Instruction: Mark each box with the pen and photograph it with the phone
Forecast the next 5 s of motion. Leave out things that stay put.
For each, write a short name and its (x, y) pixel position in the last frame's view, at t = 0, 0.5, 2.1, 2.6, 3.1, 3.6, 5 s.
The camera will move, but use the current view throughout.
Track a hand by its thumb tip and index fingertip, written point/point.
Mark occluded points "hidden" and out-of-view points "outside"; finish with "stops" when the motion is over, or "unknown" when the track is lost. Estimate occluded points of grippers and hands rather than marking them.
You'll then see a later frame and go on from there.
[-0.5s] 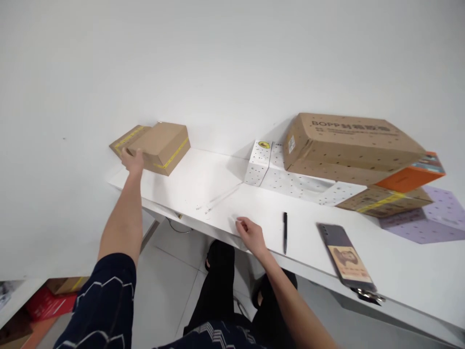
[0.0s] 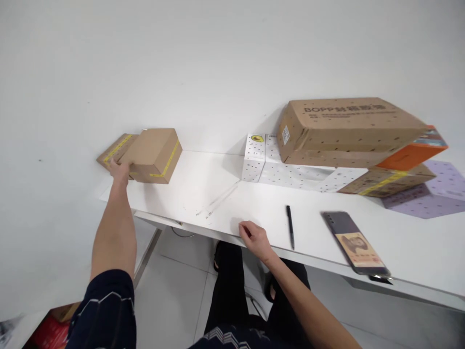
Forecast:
large plain carton with yellow tape: (158, 161) (171, 165) (260, 217) (273, 245) (259, 226) (274, 242) (267, 227)
black pen: (290, 227) (290, 227) hidden hidden hidden hidden (299, 227)
right hand: (240, 227)/(237, 229) (231, 200)/(230, 195) (283, 233)/(286, 211) (294, 241)/(296, 214) (280, 242)/(279, 223) (296, 233)/(290, 213) (270, 217)/(264, 207)

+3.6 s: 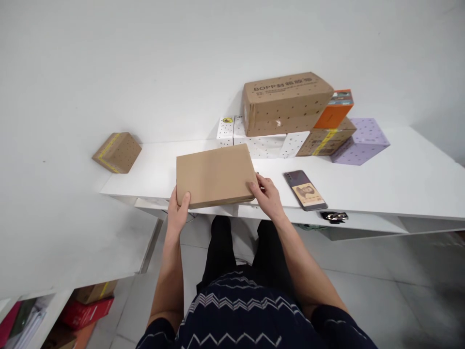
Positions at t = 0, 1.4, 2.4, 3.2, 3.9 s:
black pen: hidden (247, 176) (227, 168) (290, 165) (255, 196)
left hand: (188, 192)/(183, 183) (216, 189)/(217, 184) stops
right hand: (250, 183)/(250, 173) (226, 172)/(224, 168) (214, 172)/(220, 178) (278, 159)/(274, 170) (283, 189)/(300, 180)

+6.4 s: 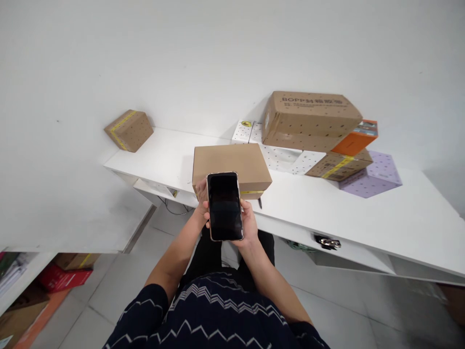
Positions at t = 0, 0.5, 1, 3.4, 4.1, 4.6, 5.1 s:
large plain carton with yellow tape: (231, 169) (232, 168) (231, 171) (399, 209) stops
small dotted brown box with yellow tape: (129, 131) (129, 131) (129, 131) (129, 131) (132, 128) (144, 134) (209, 163)
smartphone: (225, 207) (231, 206) (305, 211) (299, 204) stops
left hand: (218, 185)/(217, 181) (223, 189)/(222, 184) (211, 186)/(211, 179) (178, 173)/(176, 170) (133, 132)/(115, 123) (143, 144)/(129, 132) (195, 191)/(200, 177)
right hand: (237, 198)/(213, 198) (243, 199)/(220, 196) (305, 207)/(306, 203) (393, 259)/(368, 243) (207, 187)/(204, 186) (208, 186)/(205, 187) (234, 189)/(233, 190)

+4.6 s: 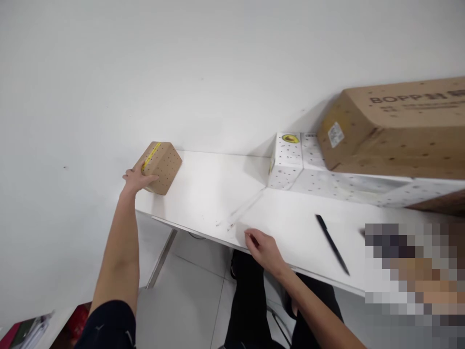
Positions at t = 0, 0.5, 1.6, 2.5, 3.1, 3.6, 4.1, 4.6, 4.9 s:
small dotted brown box with yellow tape: (158, 168) (266, 234) (333, 282) (382, 325) (361, 313) (357, 309) (363, 325) outside outside
black pen: (332, 244) (332, 244) hidden hidden hidden hidden (405, 252) (461, 278) (360, 238)
left hand: (158, 178)/(142, 164) (231, 246)/(239, 231) (255, 265)/(247, 240) (262, 268)/(244, 236) (268, 283)/(243, 255) (268, 281)/(260, 257) (275, 284)/(264, 258) (304, 296)/(295, 273) (328, 288)/(319, 263)
right hand: (249, 236)/(244, 237) (299, 253)/(293, 249) (334, 279)/(335, 261) (366, 281)/(364, 252) (356, 299)/(352, 279) (351, 266)/(345, 253) (394, 266)/(395, 267) (411, 274)/(399, 262) (333, 240)/(327, 241)

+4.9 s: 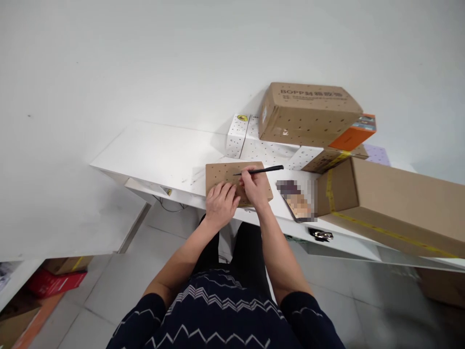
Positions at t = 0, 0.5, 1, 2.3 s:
black pen: (259, 171) (251, 171) (261, 170) (269, 204)
right hand: (243, 170)/(242, 173) (238, 171)/(237, 175) (246, 168)/(245, 173) (286, 199)/(300, 191)

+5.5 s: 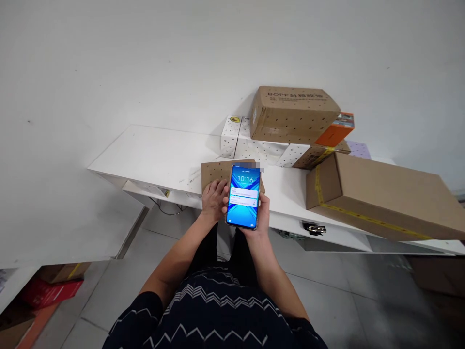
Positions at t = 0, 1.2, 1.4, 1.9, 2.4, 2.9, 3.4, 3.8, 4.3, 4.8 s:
small dotted brown box with yellow tape: (227, 177) (177, 163) (145, 152) (126, 136) (124, 128) stops
smartphone: (243, 197) (289, 197) (288, 192) (288, 197) stops
small white dotted box with yellow logo: (230, 137) (230, 137) (230, 137) (230, 137) (230, 137) (230, 132) (218, 155) (214, 167) (220, 176) (220, 179)
left hand: (229, 192)/(232, 183) (183, 178)/(178, 167) (153, 163)/(145, 151) (139, 146)/(136, 142) (137, 134)/(131, 130) (240, 142)/(238, 131) (211, 167)/(207, 147) (212, 186)/(194, 169) (208, 183)/(197, 174) (205, 182)/(199, 179)
right hand: (257, 192)/(234, 184) (279, 198)/(291, 194) (277, 193)/(290, 189) (234, 194)/(231, 191) (231, 190)/(227, 191) (231, 191)/(228, 192) (233, 191)/(229, 193) (238, 190)/(234, 191) (244, 188)/(242, 191) (246, 187)/(244, 189)

